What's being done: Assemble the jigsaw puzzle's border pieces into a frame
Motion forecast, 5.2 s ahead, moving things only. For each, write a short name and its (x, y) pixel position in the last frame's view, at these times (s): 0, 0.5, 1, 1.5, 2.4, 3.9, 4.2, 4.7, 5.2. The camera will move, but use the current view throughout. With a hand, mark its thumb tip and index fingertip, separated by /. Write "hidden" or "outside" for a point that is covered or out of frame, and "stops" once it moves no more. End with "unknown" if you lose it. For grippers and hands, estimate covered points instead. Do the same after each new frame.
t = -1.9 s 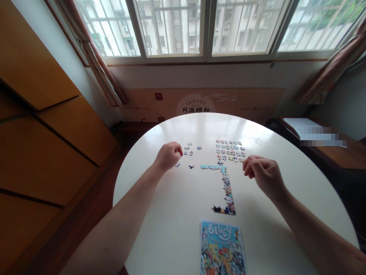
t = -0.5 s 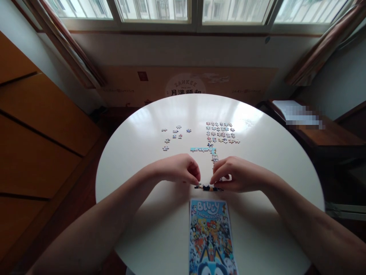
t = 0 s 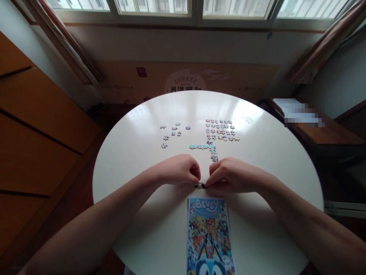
left hand: (196, 184)/(198, 185) (198, 185)/(199, 183) (200, 185)/(196, 183) (199, 184)/(196, 183) (206, 159)/(197, 162) (188, 127)/(179, 137) (188, 126)/(178, 136) (185, 126)/(178, 137) (183, 127)/(177, 138)
right hand: (213, 188)/(208, 192) (213, 187)/(208, 192) (213, 187)/(208, 192) (213, 186)/(208, 191) (225, 145)/(233, 155) (251, 130)/(237, 149) (252, 130)/(230, 140) (253, 130)/(239, 151) (254, 131)/(239, 152)

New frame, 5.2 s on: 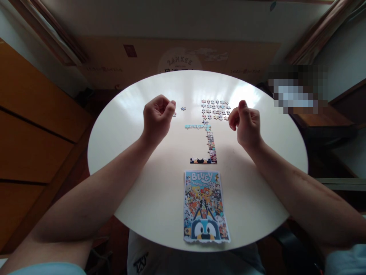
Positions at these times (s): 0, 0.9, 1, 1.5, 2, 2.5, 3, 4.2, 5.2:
left hand: (175, 102)/(169, 114) (178, 104)/(166, 116) (179, 104)/(165, 116) (178, 111)/(160, 121) (152, 91)/(142, 108) (155, 109)/(152, 113) (148, 123)/(151, 122) (164, 108)/(165, 109) (164, 112)/(165, 111)
right hand: (247, 101)/(232, 127) (247, 102)/(224, 120) (247, 101)/(225, 121) (246, 100)/(232, 127) (242, 102)/(229, 124) (239, 105)/(227, 125) (236, 106)/(226, 126) (237, 103)/(228, 124) (232, 106)/(226, 125)

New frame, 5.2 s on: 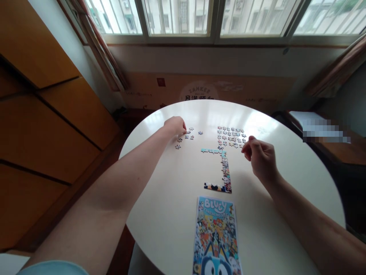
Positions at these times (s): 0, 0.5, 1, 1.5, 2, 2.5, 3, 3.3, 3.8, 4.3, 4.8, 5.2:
multicolored jigsaw corner piece: (188, 132) (187, 132) (203, 137) (210, 170) (205, 172) (205, 176) (206, 175) (205, 177) (203, 186) stops
left hand: (185, 134)/(185, 133) (185, 135)/(184, 133) (197, 139)/(197, 136) (207, 175)/(205, 171) (204, 175)/(200, 173) (204, 179)/(200, 176) (204, 179)/(201, 175) (203, 180)/(200, 179) (201, 185)/(198, 186) stops
right hand: (250, 137)/(244, 154) (249, 138)/(242, 154) (237, 148)/(234, 157) (217, 173)/(217, 173) (212, 175)/(211, 175) (211, 176)/(210, 177) (211, 177)/(210, 178) (211, 180)/(210, 181) (215, 190)/(212, 193) (215, 191)/(213, 193) (212, 191)/(208, 190) (211, 190)/(208, 191)

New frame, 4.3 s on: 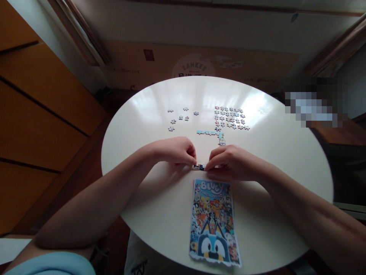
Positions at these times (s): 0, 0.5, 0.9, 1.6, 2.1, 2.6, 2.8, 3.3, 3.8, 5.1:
left hand: (195, 166)/(192, 167) (193, 166)/(192, 168) (196, 167)/(190, 167) (197, 161)/(197, 161) (193, 164)/(197, 167) (197, 145)/(199, 146) (191, 133)/(196, 133) (155, 103)/(159, 99) (192, 132)/(192, 138) (164, 103)/(169, 98)
right hand: (211, 173)/(208, 175) (207, 173)/(203, 173) (206, 172)/(203, 173) (223, 154)/(219, 155) (230, 157)/(226, 159) (231, 132)/(223, 132) (229, 133)/(221, 133) (232, 129)/(223, 129) (231, 124)/(235, 138) (245, 113)/(237, 132)

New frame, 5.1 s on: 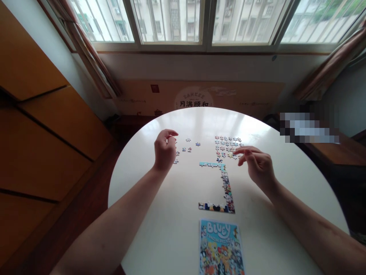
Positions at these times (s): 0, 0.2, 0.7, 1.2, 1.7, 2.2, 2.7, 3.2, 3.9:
left hand: (172, 141)/(177, 137) (160, 137)/(162, 130) (176, 143)/(179, 136) (173, 143)/(176, 137) (177, 141)/(178, 137) (166, 139)/(169, 133) (161, 137)/(163, 132) (166, 139)/(169, 135) (170, 142)/(175, 138)
right hand: (246, 152)/(240, 168) (246, 153)/(243, 171) (249, 151)/(247, 169) (244, 153)/(247, 137) (249, 156)/(245, 143) (248, 158)/(242, 148) (245, 157)/(237, 154) (243, 158)/(236, 155) (240, 159)/(233, 161)

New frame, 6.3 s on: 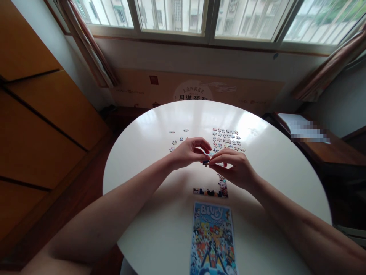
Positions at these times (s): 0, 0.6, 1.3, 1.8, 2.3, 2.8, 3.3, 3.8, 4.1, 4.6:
blue jigsaw edge piece: (206, 162) (206, 166) (203, 170) (196, 178) (199, 183) (197, 185) (196, 185) (197, 185) (196, 185) (198, 180)
left hand: (210, 160)/(209, 154) (213, 161)/(211, 153) (207, 158)/(205, 156) (190, 186)/(180, 185) (192, 196)/(181, 192) (194, 193)/(180, 190) stops
right hand: (211, 166)/(209, 168) (212, 168)/(211, 168) (207, 174)/(208, 174) (203, 182)/(201, 185) (204, 184)/(204, 186) (202, 188)/(201, 190) (202, 189)/(200, 192) (203, 188)/(198, 191) (202, 188)/(197, 190) (202, 184)/(200, 182)

